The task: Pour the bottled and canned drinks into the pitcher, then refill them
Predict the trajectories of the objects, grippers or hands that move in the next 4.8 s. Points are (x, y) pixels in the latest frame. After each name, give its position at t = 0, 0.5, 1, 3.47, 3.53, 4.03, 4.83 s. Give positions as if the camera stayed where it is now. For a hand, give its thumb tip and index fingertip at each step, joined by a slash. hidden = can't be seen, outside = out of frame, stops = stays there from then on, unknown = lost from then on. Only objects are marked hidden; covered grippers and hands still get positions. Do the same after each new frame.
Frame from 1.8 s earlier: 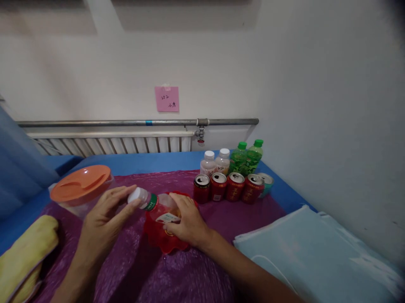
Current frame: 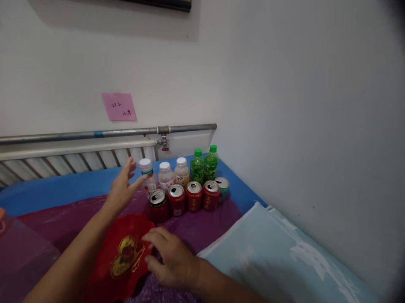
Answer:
left hand: (145, 175)/(131, 158) (93, 226)/(95, 223) unknown
right hand: (148, 257)/(139, 240) (152, 245)/(148, 237) (144, 247)/(142, 237) (150, 247)/(146, 230) stops

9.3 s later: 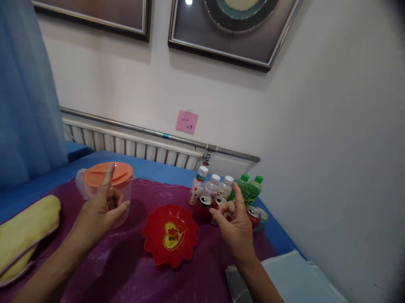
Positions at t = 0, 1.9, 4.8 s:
red scalloped dish: (170, 235) (170, 235) (183, 202)
clear plastic pitcher: (111, 198) (109, 207) (125, 208)
orange pitcher lid: (108, 174) (115, 180) (228, 252)
right hand: (214, 207)/(235, 183) (106, 173)/(104, 177) (203, 208)/(204, 207)

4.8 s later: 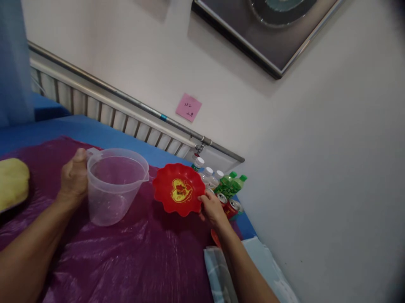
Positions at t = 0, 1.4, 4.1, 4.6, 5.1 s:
red scalloped dish: (179, 189) (132, 140) (159, 233) stops
right hand: (198, 197)/(198, 196) (167, 159)/(161, 148) (197, 213)/(200, 205) (191, 194)/(195, 181) (196, 208)/(197, 183)

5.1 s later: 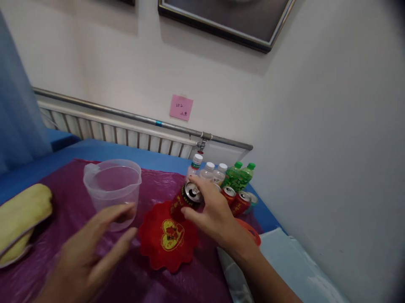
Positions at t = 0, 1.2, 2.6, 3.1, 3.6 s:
red can with black rim: (186, 200) hidden (94, 167) stops
right hand: (190, 205)/(186, 180) (204, 202)/(198, 191) (203, 210)/(197, 205) stops

